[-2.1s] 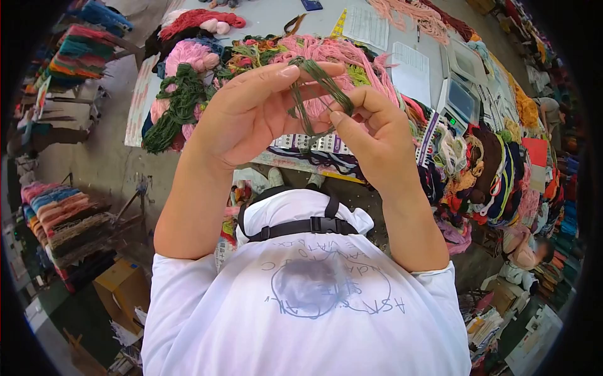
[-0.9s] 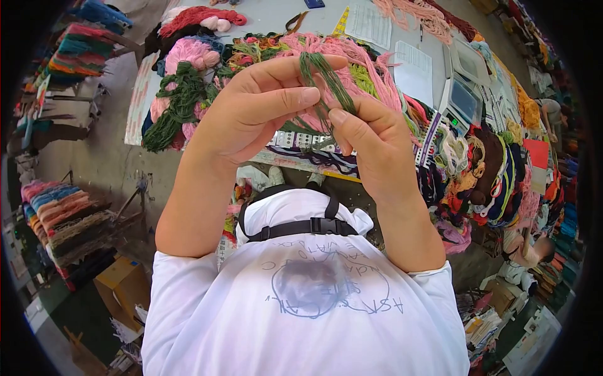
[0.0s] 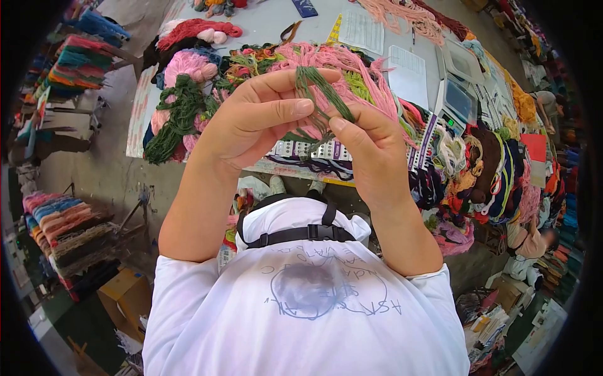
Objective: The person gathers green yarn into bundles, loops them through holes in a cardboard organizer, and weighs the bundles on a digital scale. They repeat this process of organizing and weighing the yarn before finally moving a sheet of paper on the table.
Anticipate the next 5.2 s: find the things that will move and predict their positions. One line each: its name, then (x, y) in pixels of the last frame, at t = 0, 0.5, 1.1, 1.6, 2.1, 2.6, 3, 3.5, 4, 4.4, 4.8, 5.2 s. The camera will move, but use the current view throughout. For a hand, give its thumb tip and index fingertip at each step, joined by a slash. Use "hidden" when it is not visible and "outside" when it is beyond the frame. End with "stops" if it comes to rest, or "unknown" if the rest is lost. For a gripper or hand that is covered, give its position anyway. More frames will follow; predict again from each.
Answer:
small green yarn bundle: (322, 92) (326, 92) (342, 117) (429, 179) (417, 169) (383, 159) (382, 158) (375, 155) (321, 144) (333, 144) (298, 140) (273, 130)
left hand: (308, 106)/(330, 76) (316, 106)/(338, 76) (291, 108)/(306, 123) (103, 134)/(107, 130) (279, 127)/(286, 127) (325, 144)/(325, 145) (330, 144)/(330, 145) (329, 144)/(329, 145) (283, 128)/(287, 129) (332, 144)/(333, 139) (278, 125)/(272, 126) (219, 92)/(216, 97)
right hand: (336, 122)/(329, 126) (343, 122)/(335, 122) (396, 136)/(381, 132) (506, 199)/(502, 193) (421, 148)/(416, 145) (333, 143)/(334, 145) (334, 144)/(336, 146) (335, 148)/(334, 143) (341, 151)/(342, 146) stops

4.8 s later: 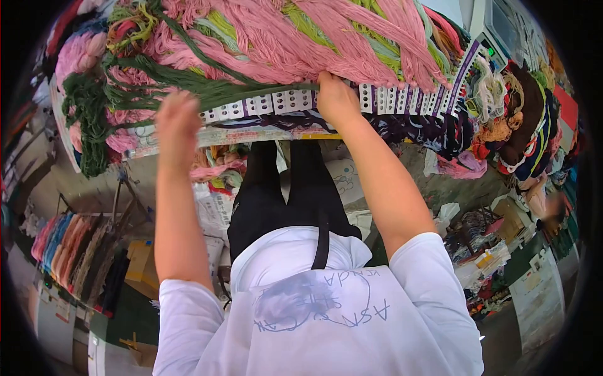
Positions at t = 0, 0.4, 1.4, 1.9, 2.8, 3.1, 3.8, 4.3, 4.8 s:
small green yarn bundle: (247, 91) (202, 89) (157, 79) (157, 79) (157, 79) (157, 79) (157, 79) hidden hidden
large green yarn skein: (90, 122) (90, 122) (90, 122) (90, 122) (72, 118) (53, 100) hidden hidden hidden
left hand: (190, 103)/(180, 110) (84, 106)/(82, 117) outside unknown
right hand: (326, 91)/(325, 81) (325, 89)/(324, 79) outside unknown

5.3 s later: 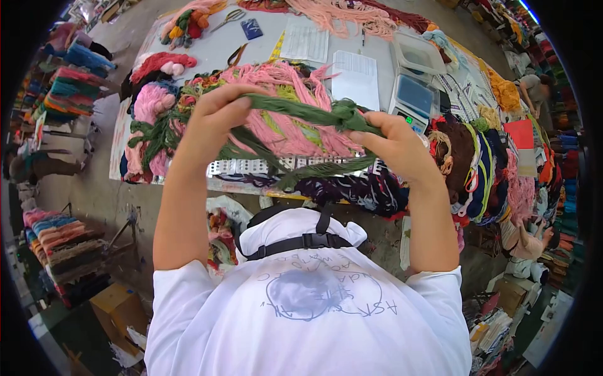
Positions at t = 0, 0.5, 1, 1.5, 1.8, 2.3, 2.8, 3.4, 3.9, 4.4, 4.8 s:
large green yarn skein: (316, 113) (219, 131) (124, 188) (161, 163) (207, 114) (369, 91) (372, 101) (366, 100) (358, 99) (358, 105) (360, 110)
left hand: (250, 106)/(266, 99) (166, 197)/(221, 207) (82, 215)/(91, 226) (111, 153)/(116, 156) (136, 94)/(147, 89) (362, 82)/(376, 95) (359, 85)/(377, 85) (388, 100)/(393, 102) (386, 103)/(389, 98) (394, 113)/(392, 100) (394, 122)/(396, 106)
right hand: (353, 139)/(349, 135) (191, 138)/(170, 124) (315, 50)/(303, 49) (567, 164)/(558, 139) (508, 176)/(499, 164) (418, 114)/(410, 104) (409, 113)/(398, 106) (393, 118)/(391, 121) (394, 117)/(393, 119) (396, 123)/(394, 123) (397, 132)/(397, 127)

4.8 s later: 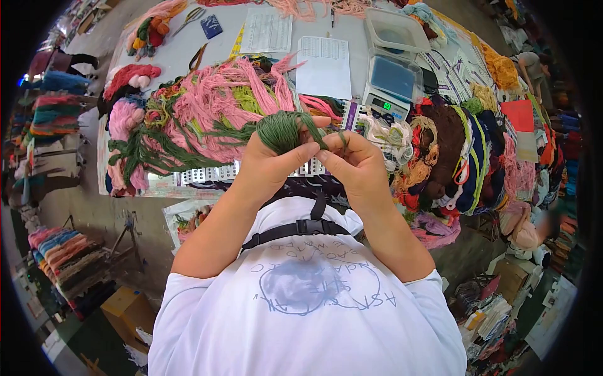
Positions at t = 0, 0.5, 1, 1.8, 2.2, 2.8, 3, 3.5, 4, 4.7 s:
large green yarn skein: (282, 131) (289, 131) (182, 135) (198, 116) (262, 116) (272, 107) (278, 106) (275, 108) (263, 114) (199, 162)
small green yarn bundle: hidden hidden (437, 142) (512, 99) (437, 51) (392, 77) (393, 77) (391, 77) (399, 68) (248, 145)
left hand: (315, 148)/(321, 123) (321, 150)/(331, 126) (104, 133)/(111, 118) (166, 83)/(173, 87) (259, 111)/(266, 120) (265, 106)/(275, 111) (268, 104)/(283, 108) (262, 110)/(278, 112) (273, 113)/(285, 111) (211, 152)/(240, 141)
right hand: (323, 156)/(324, 149) (325, 159)/(323, 154) (512, 145)/(506, 135) unknown

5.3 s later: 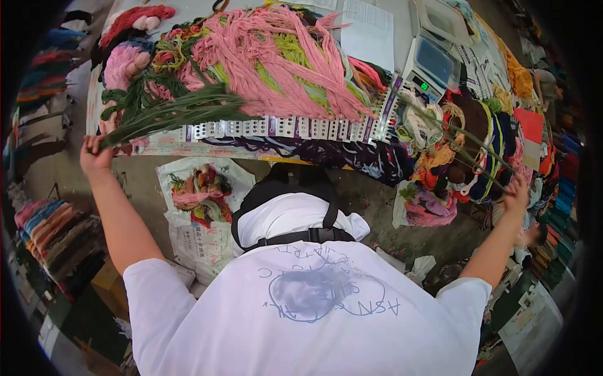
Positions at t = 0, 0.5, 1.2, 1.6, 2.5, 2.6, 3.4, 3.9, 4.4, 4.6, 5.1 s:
large green yarn skein: (160, 115) (218, 114) (219, 117) (220, 118) (229, 113) (231, 113) (205, 125) (150, 91) (264, 138) (366, 145) (487, 115)
small green yarn bundle: (462, 146) (373, 118) (342, 123) (336, 122) (322, 120) (322, 121) (252, 122) (227, 109) hidden hidden hidden
left hand: (87, 138)/(86, 139) (277, 118)/(277, 123) (279, 119)/(279, 121) (280, 118)/(280, 119) (280, 123)/(276, 119) (281, 123)/(275, 119) (206, 125)/(204, 128) (145, 72)/(142, 77) (227, 59)/(353, 69) (422, 144)/(436, 93) (480, 157)/(508, 116)
right hand: (519, 174)/(516, 173) (318, 114)/(319, 118) (285, 118)/(287, 122) (284, 123)/(283, 120) (291, 122)/(291, 116) (290, 121)/(290, 114) (294, 115)/(295, 114) (287, 122)/(288, 116) (288, 154)/(294, 140) (399, 169)/(402, 163) (513, 154)/(510, 147)

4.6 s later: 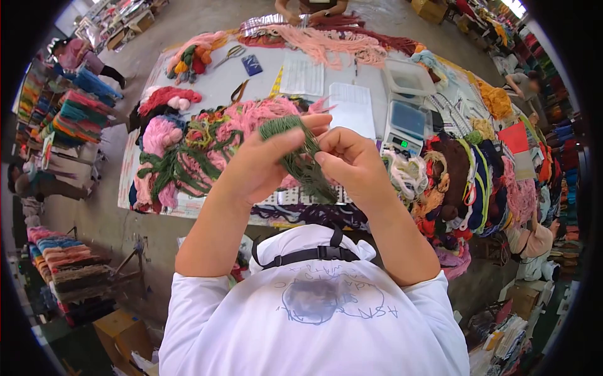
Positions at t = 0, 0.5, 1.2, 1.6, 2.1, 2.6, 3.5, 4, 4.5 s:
large green yarn skein: (294, 146) (362, 117) (233, 165) (210, 156) (322, 142) (340, 131) (324, 147) (234, 171) (235, 169)
small green yarn bundle: hidden hidden (447, 168) (485, 170) (480, 79) (409, 119) (411, 118) (433, 131) (424, 154)
left hand: (298, 129)/(324, 118) (370, 140)/(390, 112) (153, 136)/(161, 124) (146, 108)/(158, 96) (313, 130)/(321, 135) (334, 130)/(342, 136) (308, 145)/(318, 148) (165, 158)/(168, 158) (261, 171)/(264, 171)
right hand: (319, 159)/(321, 157) (406, 132)/(401, 128) (506, 169)/(503, 163) (522, 146)/(518, 145) (512, 56)/(509, 54) (423, 141)/(420, 143) (427, 141)/(423, 145) (472, 149)/(470, 149) (412, 154)/(408, 156)

